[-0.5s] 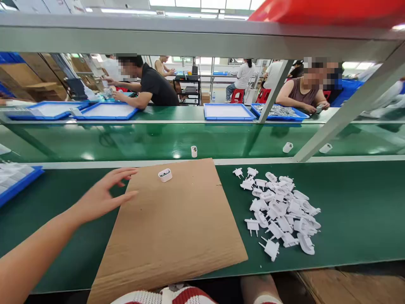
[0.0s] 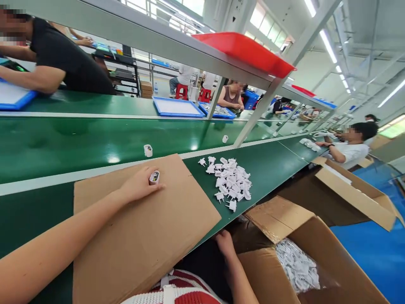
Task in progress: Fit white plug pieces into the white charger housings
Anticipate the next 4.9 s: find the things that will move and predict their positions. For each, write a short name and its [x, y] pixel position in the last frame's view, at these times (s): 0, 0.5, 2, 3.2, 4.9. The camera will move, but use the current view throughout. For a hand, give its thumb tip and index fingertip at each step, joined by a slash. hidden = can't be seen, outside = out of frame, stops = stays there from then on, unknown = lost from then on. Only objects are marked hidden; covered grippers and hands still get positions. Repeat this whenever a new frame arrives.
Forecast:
white charger housing: [154, 177] [125, 186] stops
white charger housing: [148, 150] [138, 153] [160, 187] [160, 190] hidden
white two-pin plug piece: hidden hidden [174, 181] [160, 186] hidden
left hand: [164, 182]/[158, 169] [139, 150]/[144, 149] [167, 193]/[163, 188] [167, 191]/[164, 186] unknown

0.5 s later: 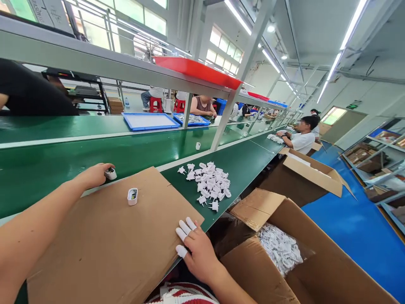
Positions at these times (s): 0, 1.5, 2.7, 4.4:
white charger housing: [111, 174] [140, 205] [139, 207] hidden
white two-pin plug piece: hidden [148, 194] [131, 202] hidden
left hand: [108, 170]/[116, 168] [145, 209]/[141, 205] [144, 206]/[142, 202] unknown
right hand: [177, 248]/[172, 232] [158, 189]/[152, 193] [148, 201]/[137, 201] [160, 179]/[159, 173]

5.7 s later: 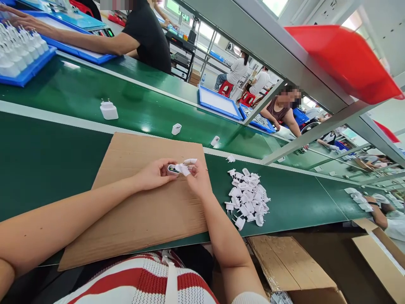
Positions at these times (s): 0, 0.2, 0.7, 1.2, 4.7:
white charger housing: [215, 141] [215, 141] [215, 141] [215, 141] [215, 188]
left hand: [179, 177]/[179, 165] [181, 180]/[180, 167] [182, 177]/[180, 169] [181, 176]/[182, 163] [189, 175]/[186, 165]
right hand: [182, 167]/[184, 162] [179, 169]/[185, 164] [185, 169]/[181, 163] [186, 174]/[179, 172] [194, 157]/[195, 154]

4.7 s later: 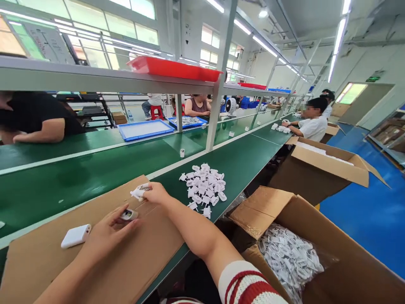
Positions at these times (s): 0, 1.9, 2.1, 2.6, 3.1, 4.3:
white charger housing: [76, 236] [76, 236] [76, 236] [92, 228] [107, 227] [111, 224]
white charger housing: [128, 215] hidden [72, 193] stops
white two-pin plug piece: [137, 193] hidden [67, 189] stops
white two-pin plug piece: hidden hidden hidden [152, 183] [147, 188] [131, 214]
right hand: [133, 195]/[135, 191] [173, 185]/[171, 180] [176, 182]/[177, 174] [154, 186]/[149, 178] [138, 193]/[135, 185] [126, 218]/[114, 222]

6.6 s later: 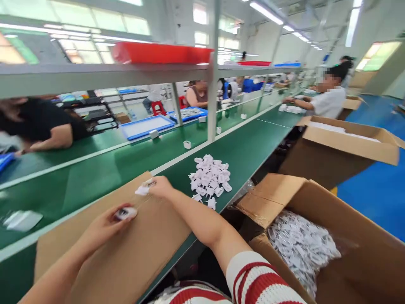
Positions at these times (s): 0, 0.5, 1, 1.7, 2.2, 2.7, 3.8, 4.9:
pile of white plug pieces: [210, 178] [210, 178] [210, 178] [210, 178] [210, 178] [208, 177] [204, 172] [209, 173]
white charger housing: [127, 214] [123, 213] [120, 214] [121, 214] [124, 213] [124, 210] [125, 210] [70, 196]
white two-pin plug piece: [142, 190] [116, 208] [116, 213] [118, 212] [120, 211] [121, 209] [123, 207] [65, 193]
left hand: [134, 216]/[131, 207] [134, 212]/[134, 207] [131, 212]/[132, 204] [129, 215]/[132, 212] [127, 214]/[125, 218] [131, 211]/[130, 212] [131, 214]/[134, 207] [80, 194]/[69, 194]
right hand: [141, 193]/[141, 189] [121, 206]/[123, 199] [127, 209]/[122, 201] [134, 210]/[123, 212] [130, 214]/[122, 202] [191, 200]/[200, 187] [196, 155]/[200, 150] [137, 197]/[140, 192]

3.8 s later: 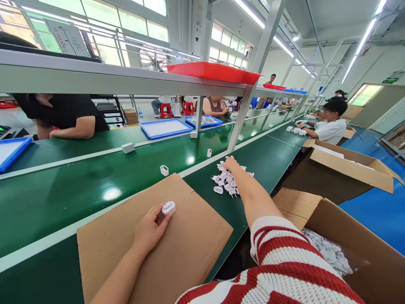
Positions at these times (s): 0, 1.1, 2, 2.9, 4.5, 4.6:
white charger housing: [168, 208] [118, 189] [97, 199] [97, 199] hidden hidden
white charger housing: [165, 170] [165, 170] [182, 203] [181, 200] [135, 183] [135, 183]
white charger housing: [209, 153] [209, 153] [209, 153] [209, 153] hidden [142, 178]
white two-pin plug piece: [168, 205] [115, 185] [92, 196] [92, 196] hidden hidden
white two-pin plug piece: hidden [181, 195] [187, 194] [176, 197] [132, 181] [132, 181]
left hand: [169, 213]/[168, 206] [121, 187]/[108, 186] [178, 204]/[173, 201] [180, 202]/[175, 200] unknown
right hand: [222, 162]/[225, 158] [176, 197]/[175, 192] [183, 195]/[183, 190] [182, 199]/[172, 198] [203, 178]/[201, 170] [199, 177]/[198, 169]

